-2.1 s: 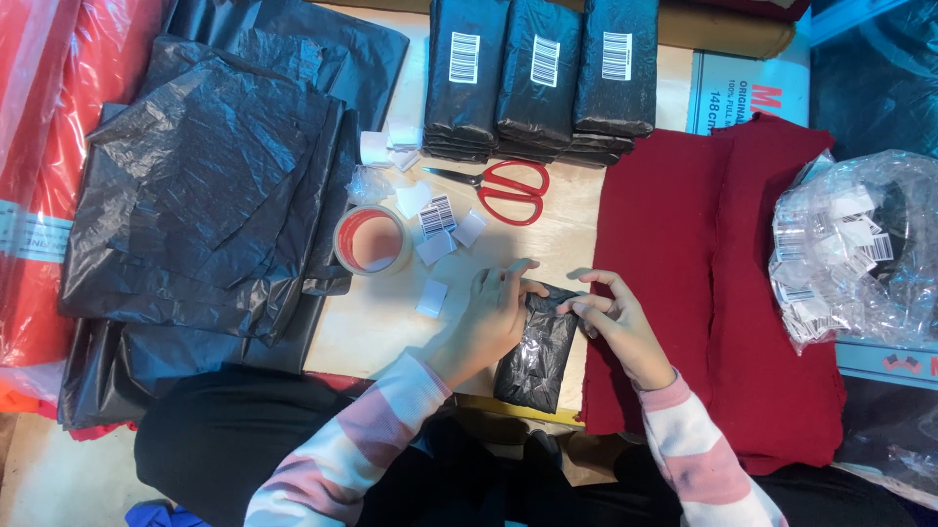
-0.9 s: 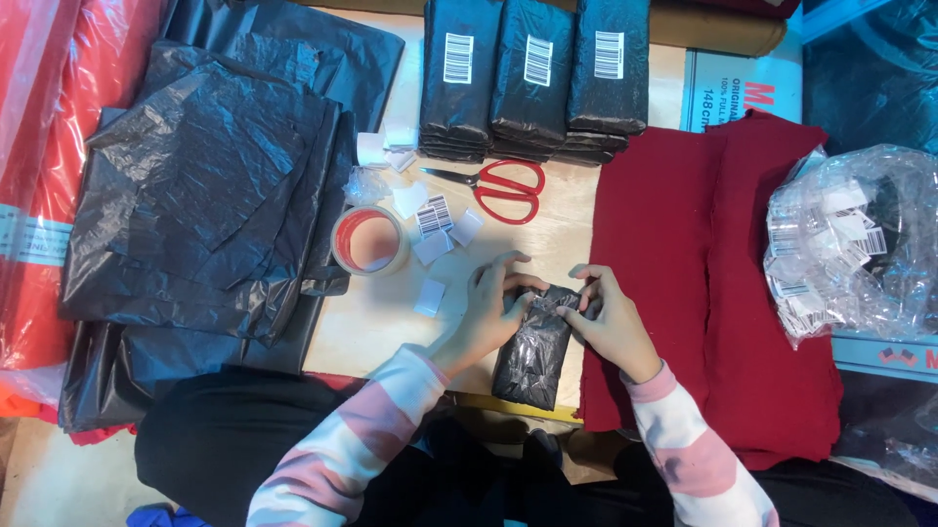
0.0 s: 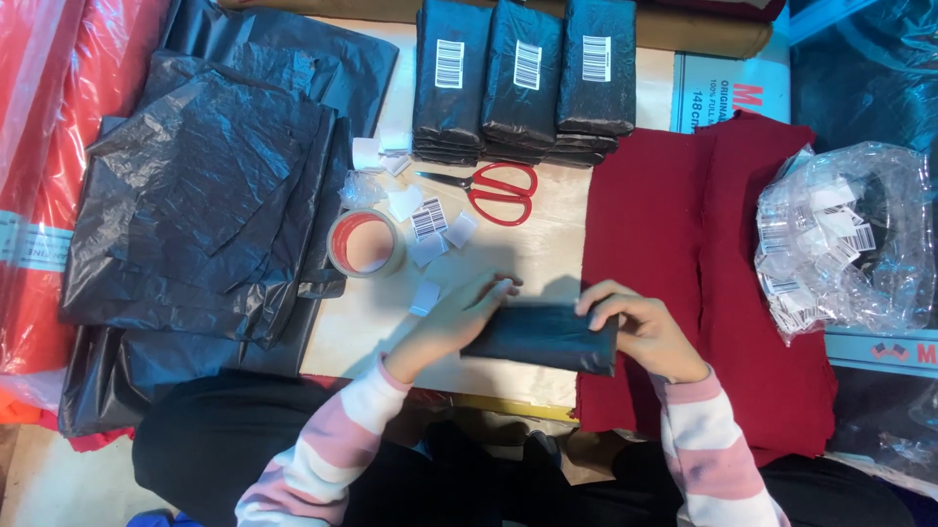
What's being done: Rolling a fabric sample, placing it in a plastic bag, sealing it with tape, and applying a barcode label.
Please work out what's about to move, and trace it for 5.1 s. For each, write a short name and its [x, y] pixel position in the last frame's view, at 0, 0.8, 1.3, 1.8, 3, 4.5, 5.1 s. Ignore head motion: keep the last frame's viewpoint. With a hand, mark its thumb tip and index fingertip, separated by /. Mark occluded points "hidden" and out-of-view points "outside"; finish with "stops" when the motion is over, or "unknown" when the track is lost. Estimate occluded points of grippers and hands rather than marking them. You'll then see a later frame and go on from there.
black plastic-wrapped package: [541, 337] [527, 307] [529, 307] [530, 307] [527, 307] [534, 301] [534, 301]
white barcode label: [428, 220] [428, 220] [436, 219] [448, 203] [436, 264] [521, 309] [545, 308]
left hand: [507, 280]/[521, 274] [448, 256]/[448, 236] [461, 260]/[453, 237] [458, 245]/[453, 211] [431, 261]/[447, 241] [519, 300]/[525, 286] [548, 323]/[542, 304]
right hand: [590, 330]/[583, 321] [553, 340]/[553, 278] [552, 340]/[553, 278] [552, 339]/[553, 278] [523, 349]/[533, 287] [533, 310]/[526, 304] [546, 308]/[544, 305]

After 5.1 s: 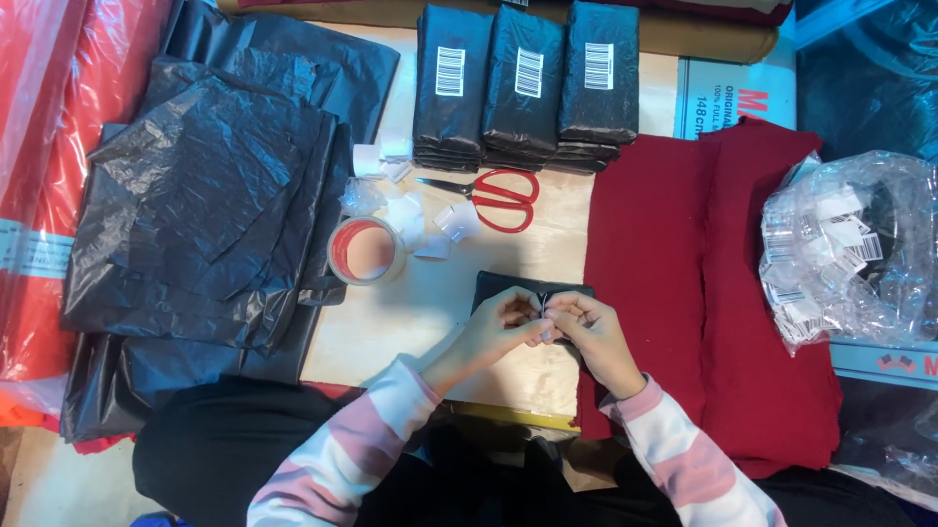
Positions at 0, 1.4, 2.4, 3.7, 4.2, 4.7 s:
left hand: [548, 327]/[542, 307] [535, 314]/[537, 297] [536, 319]/[535, 301] [538, 321]/[538, 311] [540, 323]/[541, 305] [535, 312]/[536, 306]
right hand: [546, 311]/[544, 308] [560, 301]/[560, 298] [544, 325]/[538, 329] [541, 331]/[535, 341] [554, 310]/[543, 323] [551, 319]/[547, 313]

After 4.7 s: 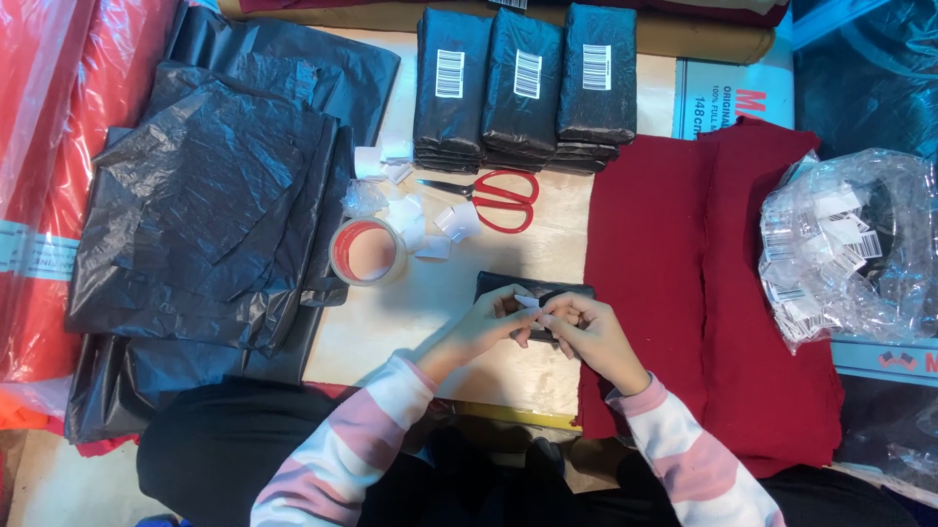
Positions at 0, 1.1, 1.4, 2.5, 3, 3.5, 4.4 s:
white barcode label: [528, 303] [547, 302] [562, 306] [549, 310] [545, 313] [543, 314] [557, 289]
left hand: [535, 313]/[536, 307] [537, 315]/[542, 314] [542, 321]/[544, 322] [547, 331]/[539, 323] [543, 322]/[530, 330] [543, 325]/[537, 320] [544, 318]/[545, 284]
right hand: [550, 320]/[546, 313] [552, 307]/[549, 307] [551, 310]/[557, 312] [551, 310]/[549, 319] [556, 304]/[548, 320] [555, 304]/[547, 322] [578, 290]/[574, 283]

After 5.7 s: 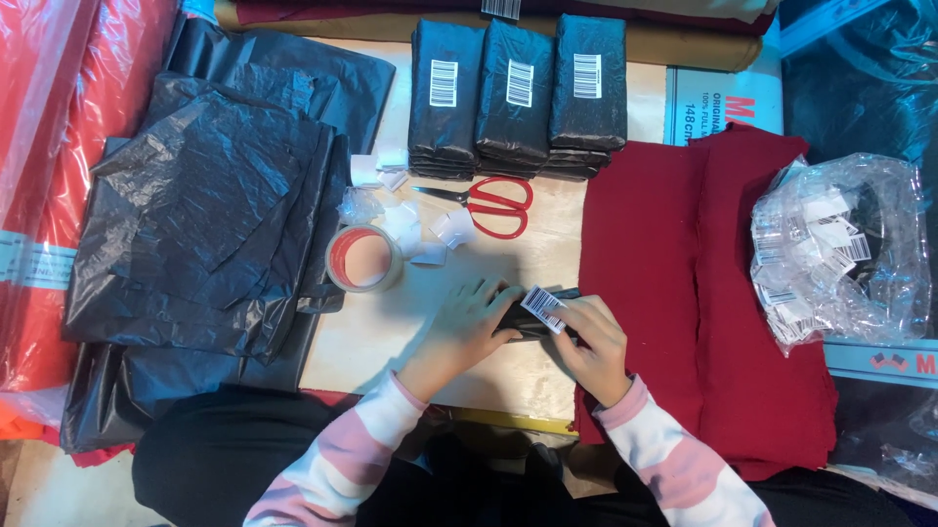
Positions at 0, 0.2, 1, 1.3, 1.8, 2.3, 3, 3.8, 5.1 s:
black plastic-wrapped package: [528, 315] [515, 333] stops
white barcode label: [544, 307] [535, 309] [520, 325] [535, 304] [524, 307] [524, 306] [527, 307] [528, 311] [542, 290]
left hand: [519, 334]/[518, 293] [514, 337]/[506, 296] [521, 361]/[524, 308] [533, 322]/[517, 322] [530, 310]/[524, 324] [533, 313]/[528, 323] [531, 316]/[528, 329] [528, 316]/[525, 325] [492, 293]/[490, 316]
right hand: [547, 317]/[546, 307] [526, 332]/[536, 312] [531, 324]/[535, 319] [552, 307]/[543, 298] [541, 323]/[527, 313] [548, 316]/[527, 305] [546, 320]/[525, 315] [540, 324]/[524, 316] [554, 291]/[545, 291]

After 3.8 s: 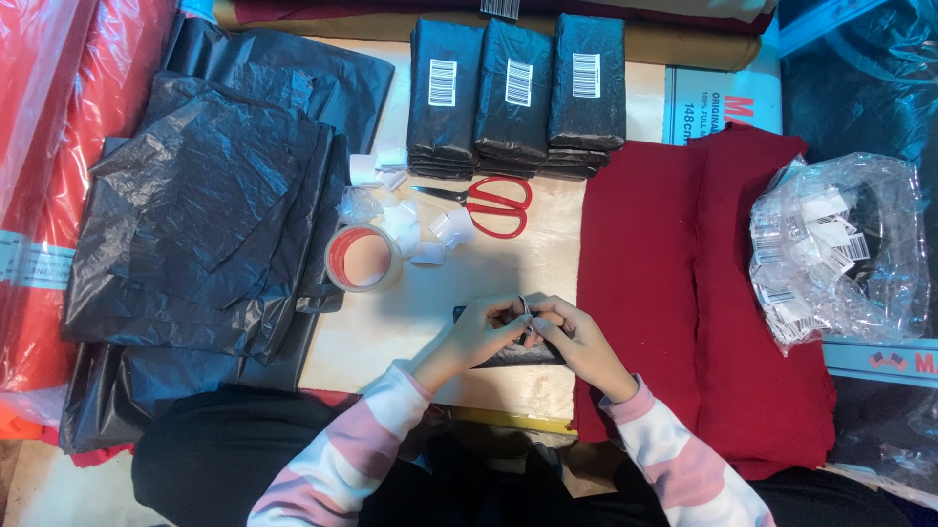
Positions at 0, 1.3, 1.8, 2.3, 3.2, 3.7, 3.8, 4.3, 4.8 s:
white barcode label: [526, 310] [541, 289] [487, 269] [525, 301] [539, 310] [518, 320] [515, 326] stops
left hand: [526, 315]/[524, 324] [490, 292]/[489, 316] [478, 277]/[484, 259] [522, 316]/[508, 271] [529, 323]/[529, 286] [500, 314]/[499, 283] [496, 319]/[497, 284] [493, 323]/[486, 277] [496, 325]/[486, 276]
right hand: [538, 323]/[522, 315] [553, 290]/[543, 290] [509, 249]/[488, 241] [528, 301]/[532, 275] [543, 305]/[547, 294] [537, 324]/[536, 310] [533, 328]/[536, 303] [533, 335]/[546, 309] [535, 338]/[548, 311]

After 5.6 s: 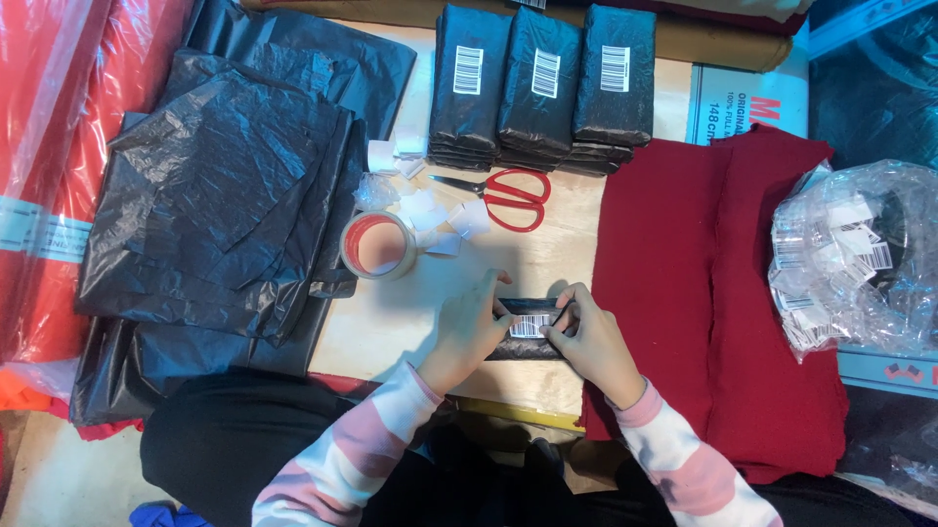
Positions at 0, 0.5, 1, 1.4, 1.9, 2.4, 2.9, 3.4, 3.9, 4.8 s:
black plastic-wrapped package: [528, 329] [529, 329] [530, 329] [538, 285] [538, 284] [534, 294] stops
white barcode label: [529, 326] [530, 326] [532, 328] [540, 282] [542, 282] [539, 291] stops
left hand: [513, 319]/[508, 280] [518, 325]/[519, 306] [559, 391]/[523, 315] [543, 341]/[530, 281] [540, 337]/[520, 279] [532, 327]/[532, 276] [519, 325]/[521, 306] stops
right hand: [548, 334]/[559, 309] [559, 331]/[569, 316] [516, 364]/[528, 318] [527, 314]/[533, 281] [529, 315]/[566, 268] [543, 320]/[556, 272] [543, 325]/[553, 299] [550, 327]/[554, 303] [549, 328]/[558, 304] [543, 323]/[555, 283]

